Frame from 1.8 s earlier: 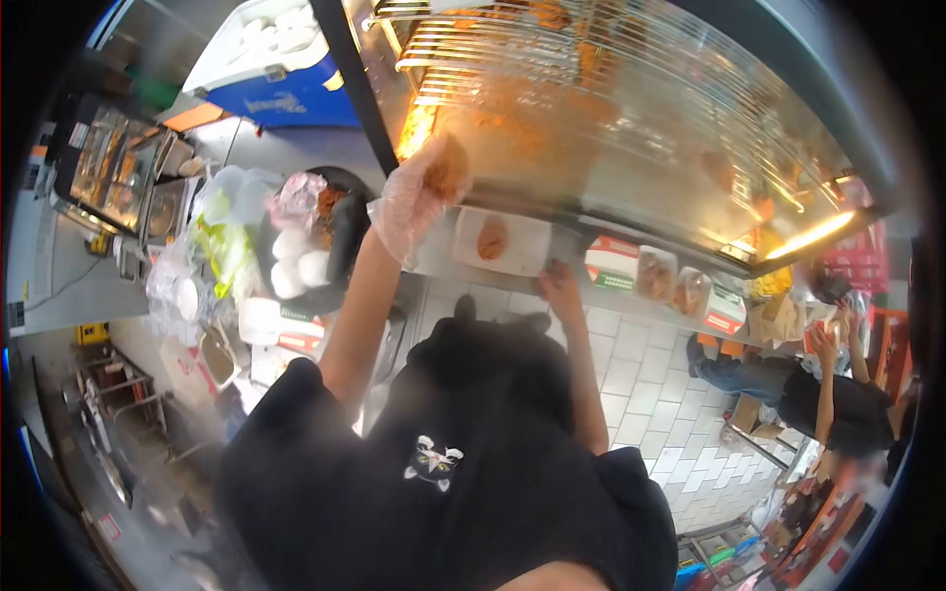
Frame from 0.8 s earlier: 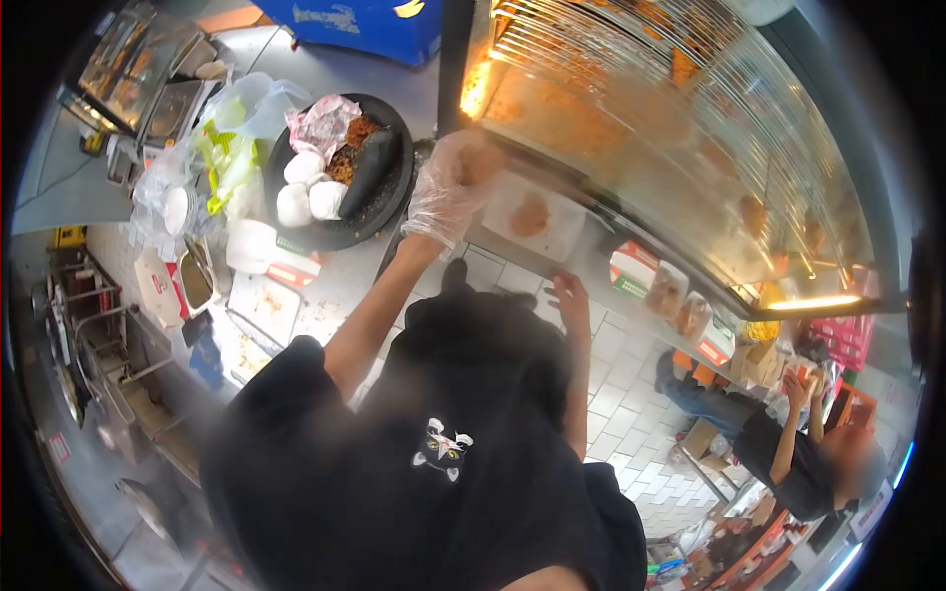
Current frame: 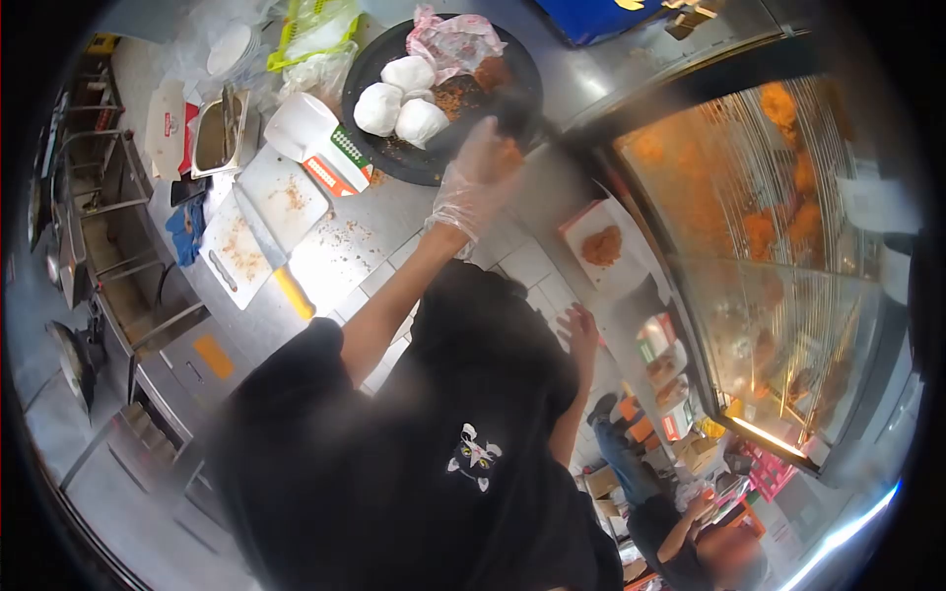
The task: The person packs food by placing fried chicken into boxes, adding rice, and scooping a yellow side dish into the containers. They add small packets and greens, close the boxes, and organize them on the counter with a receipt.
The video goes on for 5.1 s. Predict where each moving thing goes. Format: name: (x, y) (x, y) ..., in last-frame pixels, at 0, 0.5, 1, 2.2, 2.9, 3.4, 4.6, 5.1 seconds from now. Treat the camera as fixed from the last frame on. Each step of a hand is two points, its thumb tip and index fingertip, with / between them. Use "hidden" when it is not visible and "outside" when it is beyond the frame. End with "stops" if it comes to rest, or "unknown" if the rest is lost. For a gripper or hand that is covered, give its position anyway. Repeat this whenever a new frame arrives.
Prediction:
fried chicken piece: (506, 154) (477, 147) (469, 136) (527, 162) (608, 258) (615, 270) stops
left hand: (519, 174)/(497, 121) (487, 161)/(479, 129) (486, 132)/(479, 125) (539, 138)/(542, 138) (619, 263)/(609, 244) (603, 251)/(599, 235) (378, 248)/(372, 246) (377, 184)/(373, 181)
right hand: (574, 312)/(574, 304) (561, 307)/(561, 300) (561, 305)/(561, 298) (580, 317)/(584, 310) (621, 294)/(619, 287) (717, 360)/(731, 373) (570, 380)/(571, 372) (431, 361)/(427, 364)

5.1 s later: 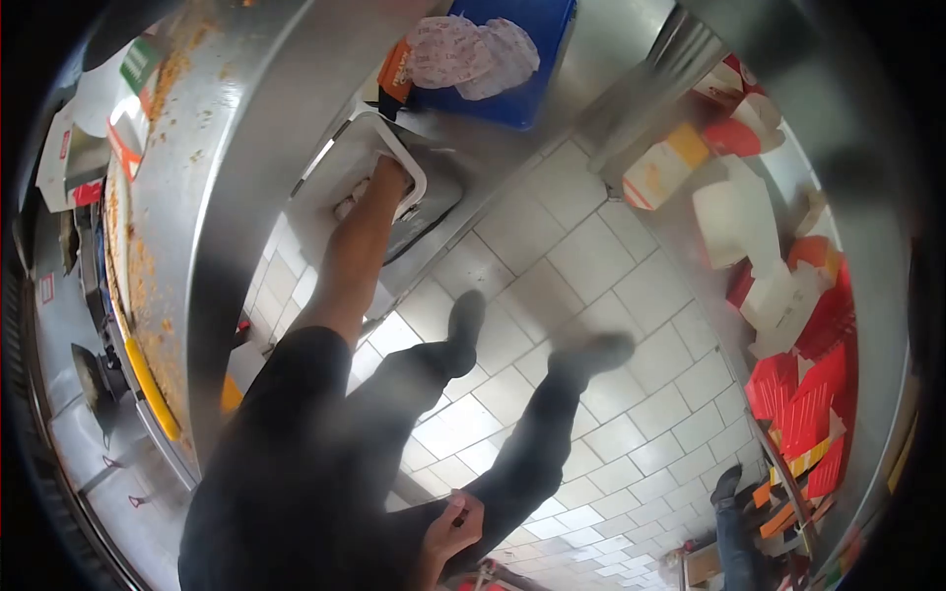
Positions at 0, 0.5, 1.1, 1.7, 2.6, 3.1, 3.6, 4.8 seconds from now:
right hand: (466, 498)/(462, 495) (483, 506)/(480, 503) unknown

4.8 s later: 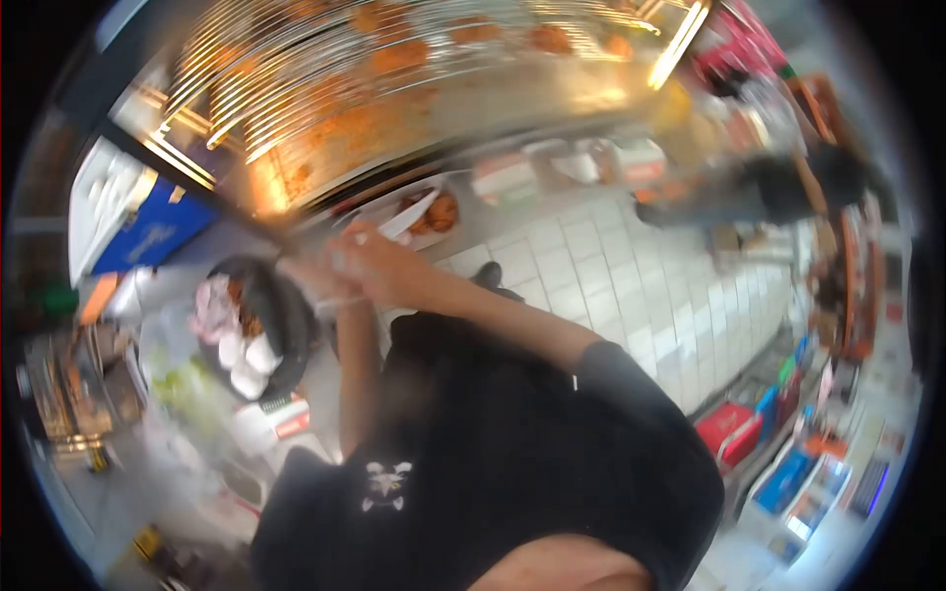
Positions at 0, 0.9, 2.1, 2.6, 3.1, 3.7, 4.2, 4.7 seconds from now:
white order slip: hidden hidden (573, 167) (573, 167) (575, 167) (640, 168) (645, 168) (635, 163)
printed takeaway chicken box: (624, 158) (624, 158) (624, 158) (624, 158) (624, 167) (592, 167) stops
left hand: (288, 264)/(299, 254) (322, 322)/(298, 320) (658, 258)/(655, 256) (680, 184)/(671, 171) (594, 165)/(585, 164) (650, 149)/(636, 150) (664, 187)/(647, 172) (656, 193)/(652, 179)
right hand: (363, 286)/(338, 254) (310, 300)/(306, 291) (645, 263)/(644, 260) (680, 171)/(670, 179) (659, 165)/(651, 155) (661, 159)/(655, 151) (650, 151)/(647, 144) (636, 142)/(636, 134)

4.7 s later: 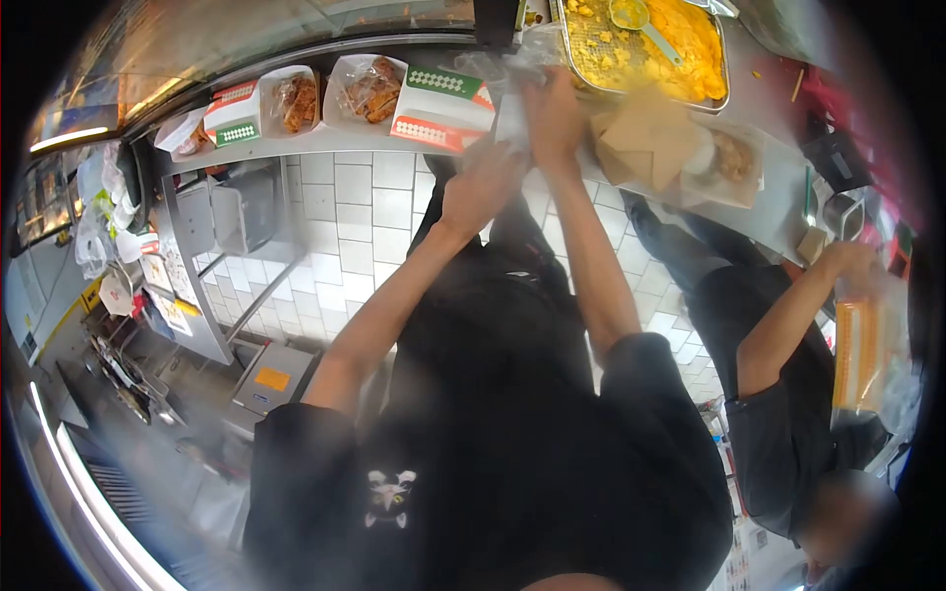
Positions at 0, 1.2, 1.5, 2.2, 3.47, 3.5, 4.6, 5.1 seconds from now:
white order slip: (511, 118) (523, 112) (520, 117) (517, 85) (524, 133) stops
printed takeaway chicken box: (411, 100) (411, 100) (411, 100) (409, 121) (409, 117) (407, 117) (398, 116) (399, 103)
left hand: (516, 180)/(516, 156) (503, 185)/(514, 159) (507, 186)/(516, 160) (405, 193)/(415, 181) (354, 177)/(360, 160) (355, 176)/(361, 159) (362, 109)/(372, 101) (367, 104)/(356, 98)
right hand: (530, 87)/(545, 76) (525, 156)/(518, 139) (526, 142)/(535, 111) (509, 97)/(524, 75) (446, 157)/(447, 128) (422, 167)/(420, 137) (421, 92)/(440, 92) (436, 83)/(435, 87)

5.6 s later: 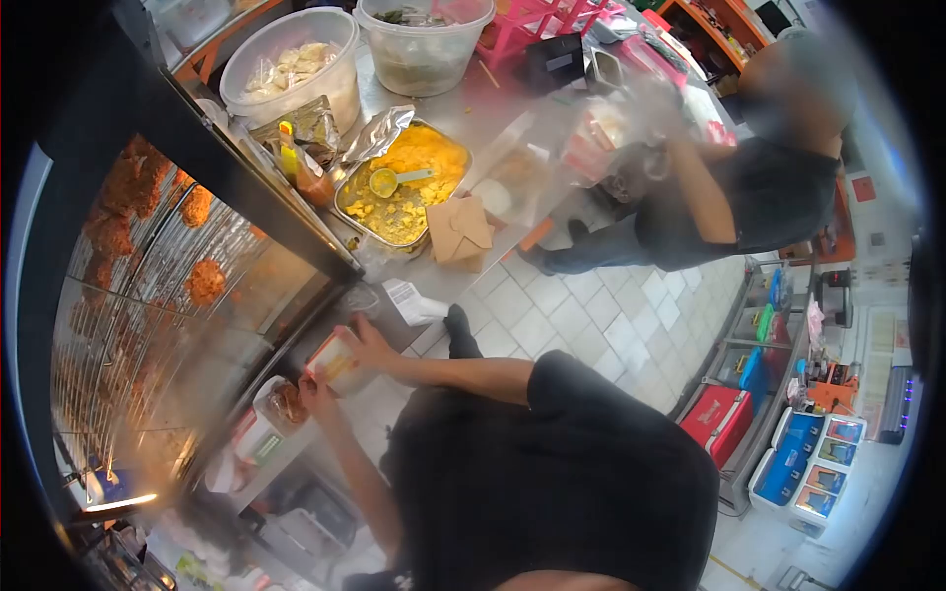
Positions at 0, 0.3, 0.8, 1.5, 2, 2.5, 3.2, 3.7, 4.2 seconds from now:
printed takeaway chicken box: (338, 359) (344, 364) (350, 366) (399, 318) (381, 316) (388, 312) stops
printed takeaway chicken box: (269, 421) (269, 421) (269, 421) (269, 421) (269, 421) (272, 418) (311, 414) (317, 414) (320, 393)
left hand: (317, 367)/(317, 371) (317, 372)/(323, 371) (334, 363)/(334, 369) (365, 319)/(365, 321) (355, 311)/(342, 315) (243, 467)/(240, 460) (289, 474)/(291, 455) (318, 464)/(302, 452) (285, 404)/(285, 400)
right hand: (339, 325)/(347, 325) (337, 329)/(349, 330) (327, 354)/(343, 355) (425, 316)/(416, 309) (429, 305)/(424, 289) (335, 428)/(320, 422) (338, 446)/(323, 446) (343, 436)/(335, 417) (303, 373)/(311, 373)

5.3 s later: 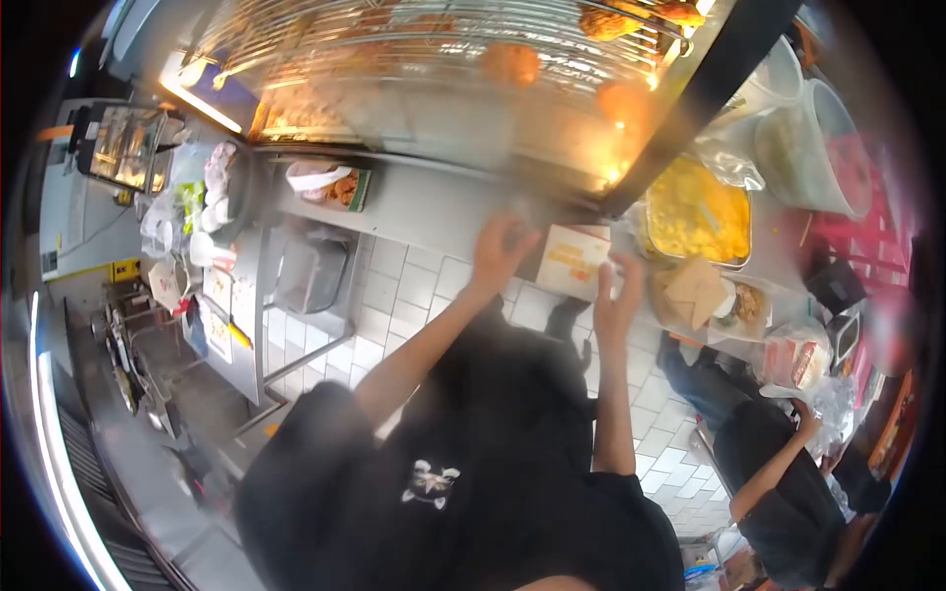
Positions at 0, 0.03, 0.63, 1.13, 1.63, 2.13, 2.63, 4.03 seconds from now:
plastic packet of greens: hidden hidden hidden hidden (869, 159) (841, 181) (794, 212) (596, 253)
plastic packet of greens: hidden hidden hidden hidden hidden (864, 207) (831, 239) (631, 307)
left hand: (533, 236)/(520, 224) (523, 239)/(512, 228) (482, 246)/(481, 260) (456, 296)/(456, 310) (737, 216)/(732, 211) (843, 177)/(833, 174) (791, 205)/(789, 197) (606, 259)/(606, 241)
right hand: (605, 266)/(612, 257) (605, 274)/(611, 265) (841, 133)/(848, 133) (816, 109)/(818, 100) (872, 159)/(870, 149) (869, 207)/(876, 198) (832, 242)/(825, 236) (633, 321)/(639, 299)

